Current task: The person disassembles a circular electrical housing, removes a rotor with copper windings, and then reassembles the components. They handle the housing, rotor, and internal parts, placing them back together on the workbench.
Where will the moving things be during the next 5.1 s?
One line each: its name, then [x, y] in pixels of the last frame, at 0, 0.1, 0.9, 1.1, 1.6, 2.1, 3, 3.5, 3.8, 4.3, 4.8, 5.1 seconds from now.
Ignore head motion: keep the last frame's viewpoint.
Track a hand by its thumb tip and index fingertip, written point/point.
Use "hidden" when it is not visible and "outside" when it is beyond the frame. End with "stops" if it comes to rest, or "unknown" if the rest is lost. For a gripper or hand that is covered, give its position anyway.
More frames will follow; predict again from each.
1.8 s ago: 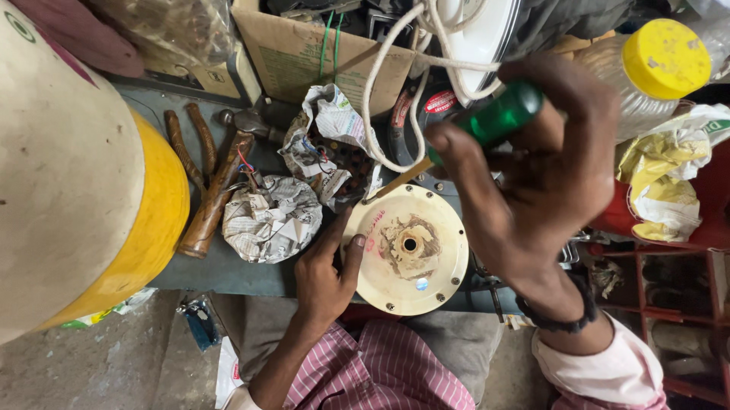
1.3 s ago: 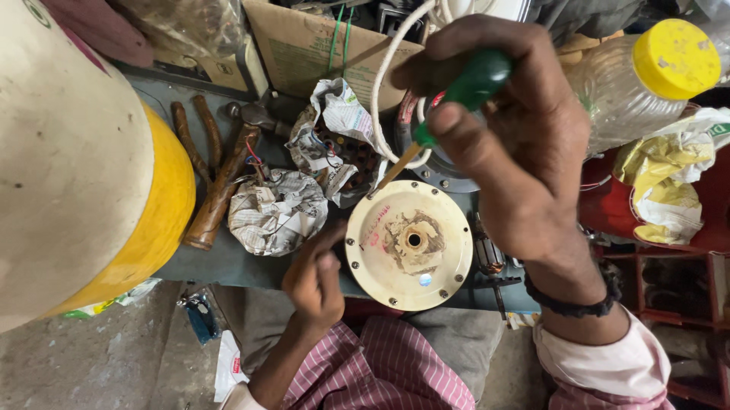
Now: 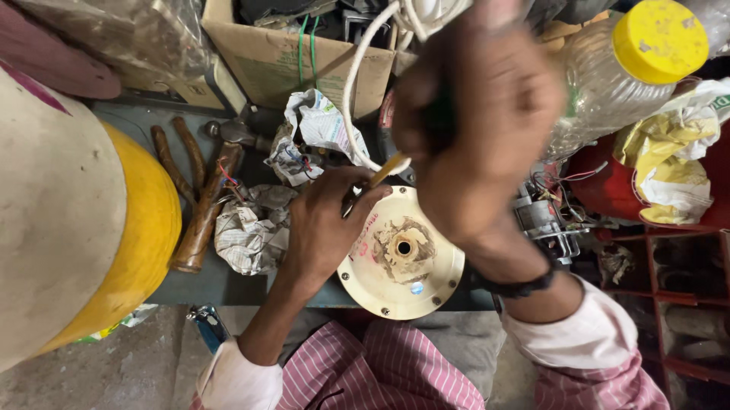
green-handled screwdriver with yellow shaft: [397, 162] [421, 150] [481, 310] [485, 314] [453, 330] [515, 355] [462, 360] [571, 289] [573, 217] [522, 213] [525, 218] [525, 218]
left hand: [381, 193]/[365, 180] [373, 199]/[362, 177] [366, 205]/[344, 209] [365, 213]/[355, 203] [362, 205]/[354, 201] [357, 206]/[354, 200] [367, 202]/[343, 205] [357, 198]/[339, 202] [359, 205]/[349, 197] [356, 204]/[351, 195] [357, 210]/[353, 197] [360, 212]/[346, 212]
right hand: [502, 28]/[437, 94] [592, 33]/[501, 98] [728, 271]/[632, 326] outside/[654, 337] outside/[561, 347] outside/[594, 361] [696, 361]/[608, 367] outside/[683, 311] outside/[707, 220] [576, 228]/[587, 219] [379, 320]/[389, 301] [400, 322]/[401, 306]

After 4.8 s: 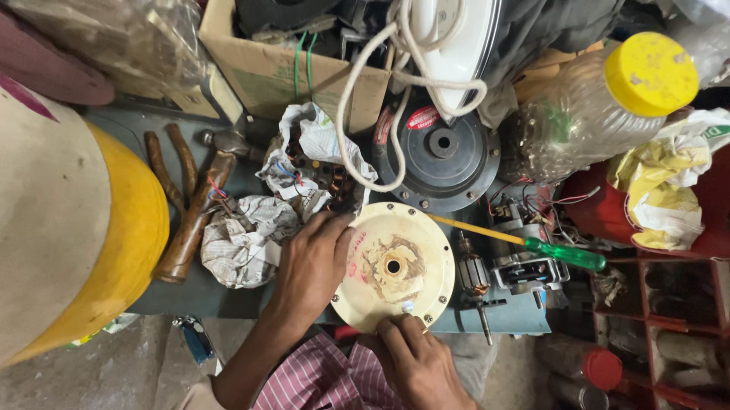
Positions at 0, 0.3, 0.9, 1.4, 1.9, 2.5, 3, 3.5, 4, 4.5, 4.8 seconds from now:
left hand: [350, 230]/[347, 217] [354, 232]/[340, 231] [349, 253]/[340, 247] [322, 277]/[322, 260] [301, 299]/[307, 282] [283, 306]/[291, 296] [263, 314]/[268, 303] [383, 359]/[390, 271] [384, 352]/[401, 266] [380, 358]/[387, 254] [385, 359]/[390, 262]
right hand: [370, 342]/[380, 324] [391, 345]/[393, 328] [421, 354]/[411, 333] [427, 357]/[414, 328] [433, 360]/[412, 333] [413, 365]/[399, 335] [304, 306]/[301, 278] [491, 309]/[489, 295] [490, 328]/[489, 316] [467, 329]/[468, 316] [541, 279]/[551, 249]

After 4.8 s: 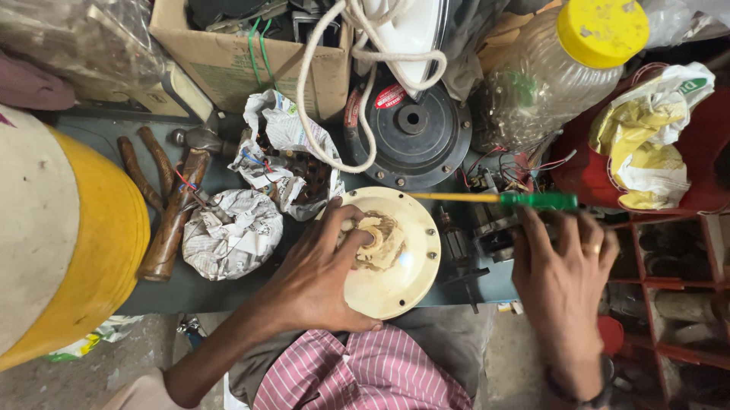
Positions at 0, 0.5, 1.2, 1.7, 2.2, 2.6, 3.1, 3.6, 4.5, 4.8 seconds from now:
green-handled screwdriver with yellow shaft: [494, 198] [486, 188] [522, 181] [598, 265] [478, 312] [570, 317] [525, 325] [490, 319] [616, 372] [580, 356]
cream round motor housing cover: [378, 251] [378, 247] [375, 244] [374, 243] [377, 244] [367, 220] [367, 230] [365, 236] [373, 253] [375, 246]
left hand: [371, 328]/[368, 234] [375, 323]/[365, 231] [373, 321]/[358, 224] [371, 317]/[359, 229] [368, 315]/[359, 223] [365, 306]/[351, 213] [368, 305]/[350, 220] [366, 301]/[344, 209] [386, 321]/[375, 240] [387, 322]/[375, 240]
right hand: [519, 236]/[525, 205] [488, 236]/[483, 173] [541, 195]/[520, 171] [607, 257]/[590, 243] [477, 323]/[498, 301] [542, 332]/[549, 308] [451, 331]/[456, 303] [473, 325]/[469, 318] [600, 341]/[577, 326] [640, 391]/[612, 375]

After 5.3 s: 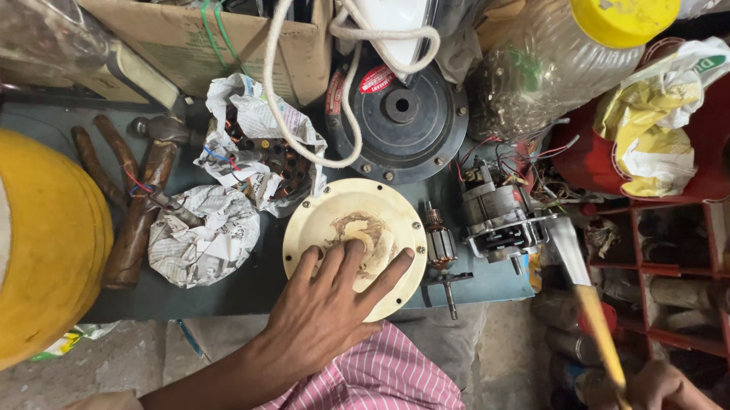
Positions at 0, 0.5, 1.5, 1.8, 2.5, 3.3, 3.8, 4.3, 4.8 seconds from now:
green-handled screwdriver with yellow shaft: [599, 325] [510, 355] [490, 345] [465, 326] [487, 164] stops
cream round motor housing cover: [355, 248] [354, 253] [353, 251] [372, 264] [278, 232] [328, 291] [367, 308] [387, 270] [389, 290]
left hand: [379, 334]/[410, 252] [378, 328]/[397, 254] [384, 327]/[399, 264] [399, 345]/[417, 279] [155, 257]/[215, 207] [207, 284]/[270, 248] [229, 315]/[300, 267] [398, 363]/[363, 294] [348, 336]/[381, 301]
right hand: outside/[629, 379] [540, 393]/[526, 347] [545, 393]/[500, 343] [522, 372]/[484, 326] [504, 186]/[506, 167] [452, 315]/[395, 269] [462, 287]/[422, 273] [469, 305]/[439, 305] [439, 369]/[465, 297]

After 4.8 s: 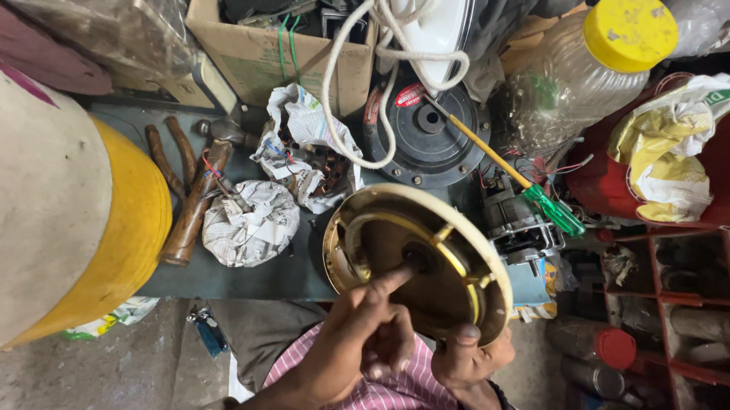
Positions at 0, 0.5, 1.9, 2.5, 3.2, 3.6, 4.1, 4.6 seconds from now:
cream round motor housing cover: [420, 264] [409, 267] [563, 200] [503, 231] [448, 266] [402, 262] [397, 258] [387, 253]
rotor with copper windings and shaft: [237, 199] [237, 199] [237, 199] [237, 199] [239, 236] [243, 245] [244, 247] [234, 239]
crumpled newspaper wrapping: [251, 224] [251, 224] [251, 224] [239, 225] [244, 230] [248, 234] [246, 234] [229, 237]
left hand: [391, 286]/[412, 276] [415, 302]/[405, 272] [283, 278]/[289, 261] [273, 257]/[251, 224] [263, 265]/[233, 256] [259, 249]/[241, 233] [212, 268]/[207, 246] [226, 287]/[208, 264]
right hand: [466, 329]/[487, 275] [462, 316]/[449, 307] [658, 234]/[617, 197] [592, 250]/[551, 219] [529, 281]/[497, 266] [468, 274]/[442, 268] [419, 279]/[462, 240] [413, 283]/[446, 239]

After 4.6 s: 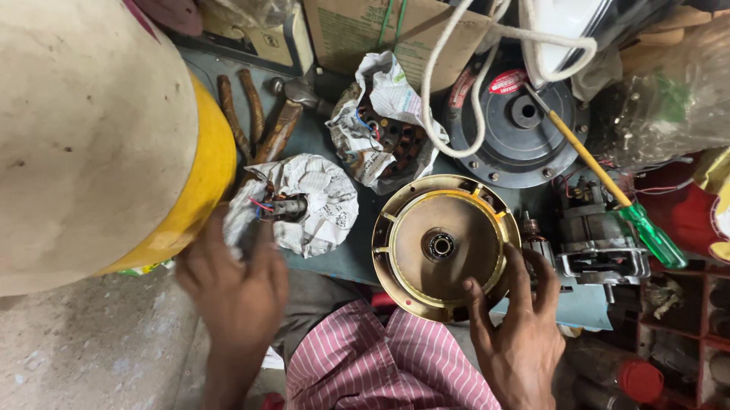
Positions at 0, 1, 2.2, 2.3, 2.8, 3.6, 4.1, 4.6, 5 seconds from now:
rotor with copper windings and shaft: [291, 206] [291, 206] [298, 212] [299, 212] [314, 232] [301, 240] [305, 245] [304, 230] [301, 228]
crumpled newspaper wrapping: [299, 205] [306, 224] [335, 203] [332, 204] [352, 236] [347, 244] [353, 238] [339, 257] [326, 238]
left hand: [277, 253]/[263, 227] [322, 308]/[328, 295] [299, 175]/[290, 186] [293, 170]/[285, 177] [307, 195]/[297, 215] [285, 193]/[317, 187] [285, 194]/[320, 196] [280, 179]/[308, 180] [284, 180]/[294, 181]
right hand: [469, 283]/[513, 244] [374, 285]/[339, 256] [362, 312]/[342, 262] [362, 322]/[350, 260] [347, 325]/[379, 241] [330, 335]/[364, 254] [330, 335]/[364, 255] [405, 329]/[426, 283] [449, 324]/[441, 286]

